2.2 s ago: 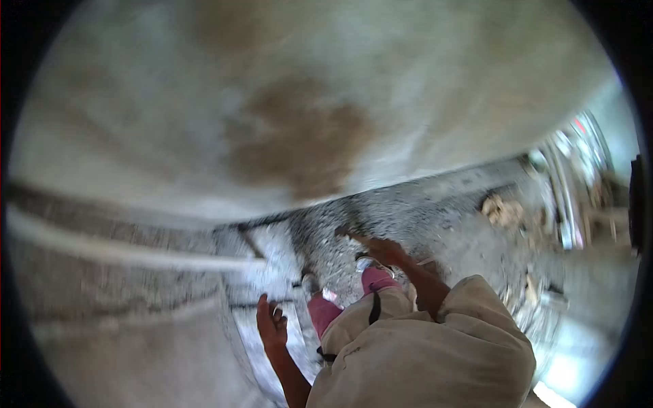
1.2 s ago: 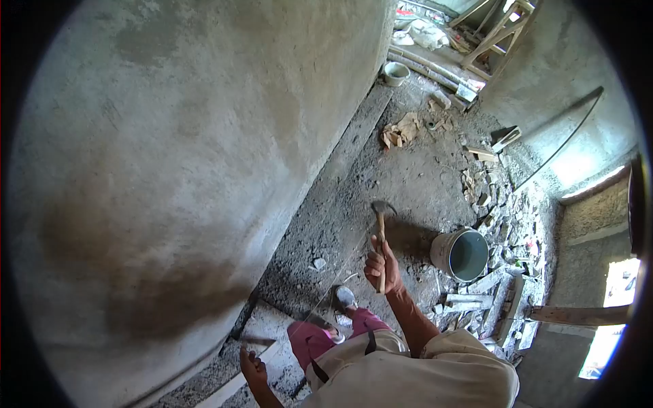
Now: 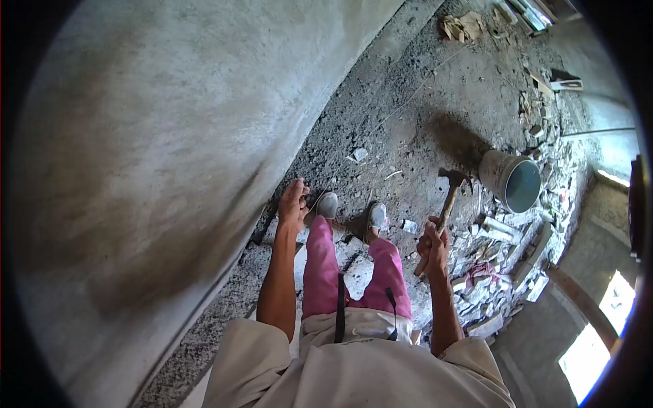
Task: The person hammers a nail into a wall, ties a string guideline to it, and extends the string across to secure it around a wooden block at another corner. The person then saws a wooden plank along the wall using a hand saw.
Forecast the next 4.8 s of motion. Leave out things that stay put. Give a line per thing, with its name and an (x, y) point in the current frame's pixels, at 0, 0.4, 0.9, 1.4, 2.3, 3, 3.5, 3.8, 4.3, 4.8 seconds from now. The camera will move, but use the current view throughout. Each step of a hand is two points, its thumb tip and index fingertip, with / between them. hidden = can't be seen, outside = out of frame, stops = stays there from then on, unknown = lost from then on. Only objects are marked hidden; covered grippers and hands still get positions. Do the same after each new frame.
claw hammer with wooden handle: (446, 209) (400, 189) (372, 155) (374, 145) (323, 162) (319, 159) (315, 156) (318, 155) (310, 153) (312, 151)
thin white string: (332, 184) (334, 161) (331, 161) (328, 164) (315, 157) (312, 156) (310, 155) (310, 156) (327, 163) (328, 164)
left hand: (301, 183)/(304, 185) (304, 165)/(306, 163) (309, 141)/(305, 145) (303, 139)/(304, 139) (300, 136)/(303, 137) (299, 136)/(302, 137) (298, 136)/(302, 136) (298, 136)/(302, 137) (298, 135)/(302, 137) (298, 133)/(303, 131)
right hand: (430, 227)/(431, 221) (379, 196)/(380, 193) (357, 164)/(358, 161) (358, 156)/(358, 153) (322, 171)/(317, 175) (316, 168)/(310, 171) (312, 165)/(308, 168) (313, 164)/(310, 168) (309, 163)/(307, 167) (312, 160)/(312, 162)

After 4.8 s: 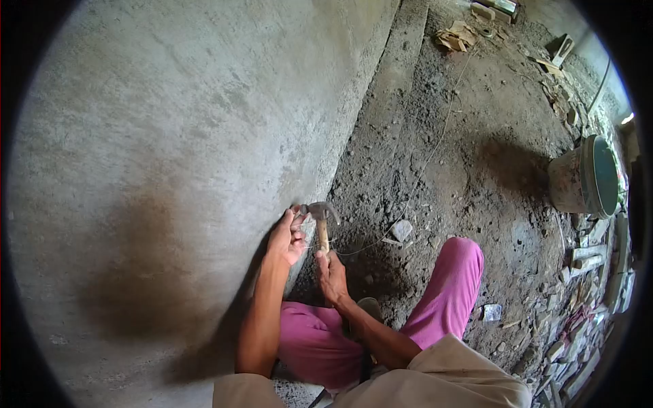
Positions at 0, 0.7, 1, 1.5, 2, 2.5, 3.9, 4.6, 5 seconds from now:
claw hammer with wooden handle: (322, 238) (441, 238) stops
thin white string: (352, 253) (424, 209) (341, 231) (281, 229) (287, 239) (293, 234) (290, 252) (294, 233) (298, 240)
left hand: (288, 204)/(299, 203) (378, 194)/(386, 186) (272, 220)/(283, 208) (276, 261)/(284, 258) (283, 260)/(293, 257) (282, 258)/(293, 257) (295, 262)/(306, 261) (293, 257)/(300, 251) (292, 249)/(292, 237)
right hand: (321, 250)/(322, 255) (367, 253)/(383, 218) (393, 235)/(381, 233) (292, 205)/(297, 201) (287, 228)/(294, 231) (303, 216)/(307, 216) (284, 217)/(282, 219) (294, 211)/(294, 216) (292, 223)/(293, 230)

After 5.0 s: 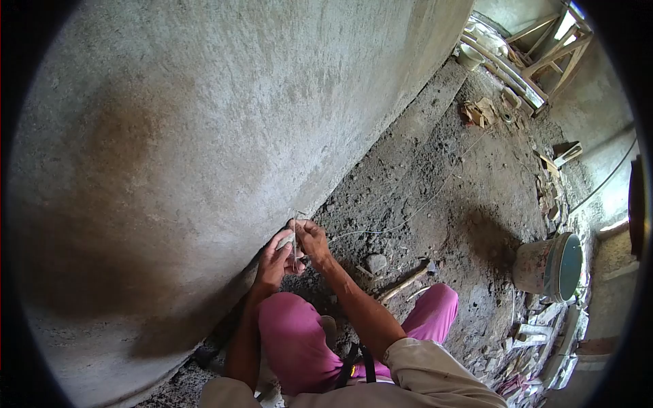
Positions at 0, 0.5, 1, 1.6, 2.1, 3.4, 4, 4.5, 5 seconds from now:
thin white string: (296, 240) (298, 250) (299, 275) (289, 285) (311, 262) (383, 206) (379, 208) (324, 176) (374, 146)
left hand: (290, 245)/(291, 235) (302, 245)/(302, 238) (276, 252)/(283, 252) (255, 261)/(264, 264) (274, 244)/(286, 236) (302, 238)/(294, 216) (296, 238)/(290, 209) (308, 214)/(309, 195) (335, 164)/(338, 161)
right hand: (296, 221)/(293, 229) (305, 256)/(306, 251) (291, 278)/(287, 262) (303, 294)/(299, 282) (292, 216)/(286, 213) (301, 211)/(293, 205) (314, 196)/(320, 193) (340, 162)/(347, 162) (409, 142)/(417, 133)

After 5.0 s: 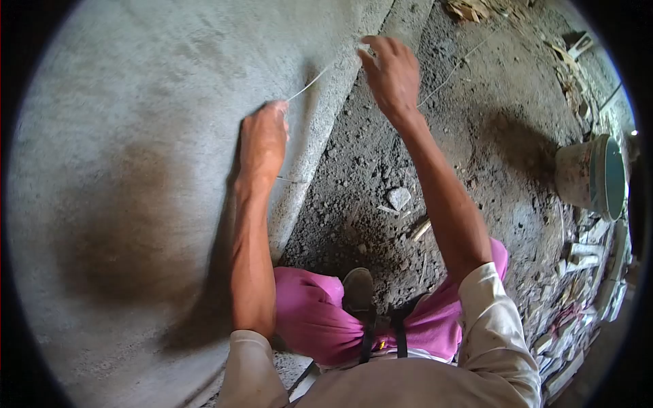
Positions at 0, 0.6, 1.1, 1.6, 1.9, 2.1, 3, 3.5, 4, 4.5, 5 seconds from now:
claw hammer with wooden handle: (423, 227) (444, 211) (341, 220) (311, 216) (317, 219) (329, 219) (312, 215) (407, 219) (427, 229) (427, 229) hidden
thin white string: (318, 76) (327, 120) (327, 145) (323, 142) (323, 142) (324, 140) (330, 140) (379, 129) outside hidden hidden
left hand: (279, 116)/(286, 110) (291, 113)/(296, 102) (267, 115)/(276, 117) (268, 111)/(278, 113) (268, 111)/(279, 112) (269, 107)/(281, 107) (273, 110)/(285, 107) (308, 82)/(307, 84) outside unknown
right hand: (361, 54)/(368, 40) (434, 219)/(446, 217) (340, 231)/(338, 243) (309, 229)/(304, 236) (314, 230)/(304, 240) (325, 226)/(310, 240) (309, 228)/(296, 239) (397, 229)/(409, 224) (536, 240)/(547, 205) outside unknown

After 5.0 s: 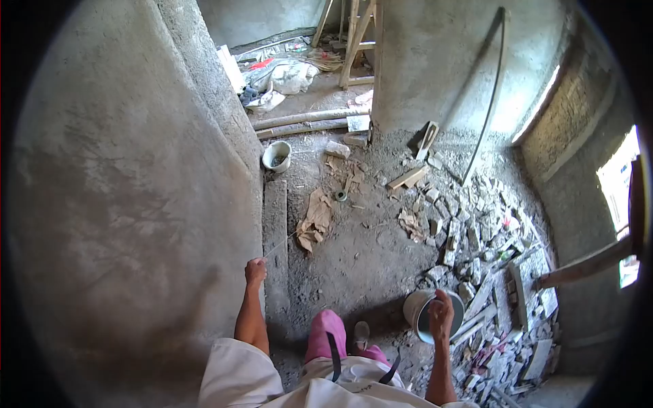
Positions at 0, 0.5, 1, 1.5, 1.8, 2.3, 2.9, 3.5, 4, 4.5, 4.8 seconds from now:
thin white string: (286, 240) (288, 181) (291, 138) (273, 113) (269, 111) (263, 107) (253, 99) (258, 125) (256, 133) stops
left hand: (263, 259)/(266, 260) (261, 205)/(265, 208) (276, 143)/(276, 147) (265, 117)/(265, 117) (269, 125)/(268, 126) (264, 109)/(262, 109) (253, 106)/(250, 108) (261, 133)/(258, 132) (258, 140)/(258, 142) stops
right hand: (434, 301)/(438, 292) (379, 171)/(380, 164) (332, 117)/(329, 112) (281, 96)/(268, 89) (268, 110)/(252, 107) (264, 103)/(267, 108) (256, 88)/(258, 91) (260, 113)/(260, 115) (257, 117)/(258, 118) stops

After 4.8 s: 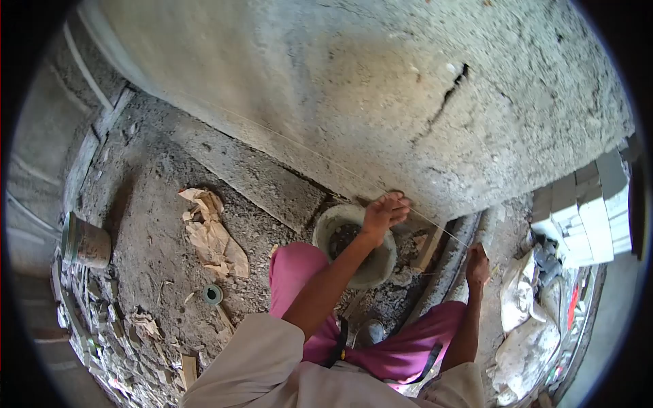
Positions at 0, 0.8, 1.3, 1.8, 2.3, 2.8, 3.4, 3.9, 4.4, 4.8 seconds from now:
thin white string: (434, 224) (394, 197) (430, 224) (418, 218) (417, 218) (412, 214) (413, 212) (394, 204) (395, 203) (409, 213)
left hand: (395, 196)/(400, 197) (425, 215)/(427, 216) (418, 216)/(419, 215) (395, 206)/(395, 204) (404, 218)/(403, 215) (404, 222)/(404, 219) (400, 221)/(401, 218) (401, 222)/(402, 217) (401, 224)/(400, 220) (373, 233)/(372, 229)
right hand: (475, 250)/(472, 250) (426, 244)/(429, 235) (447, 237)/(447, 234) (443, 237)/(445, 230) (449, 240)/(448, 231) stops

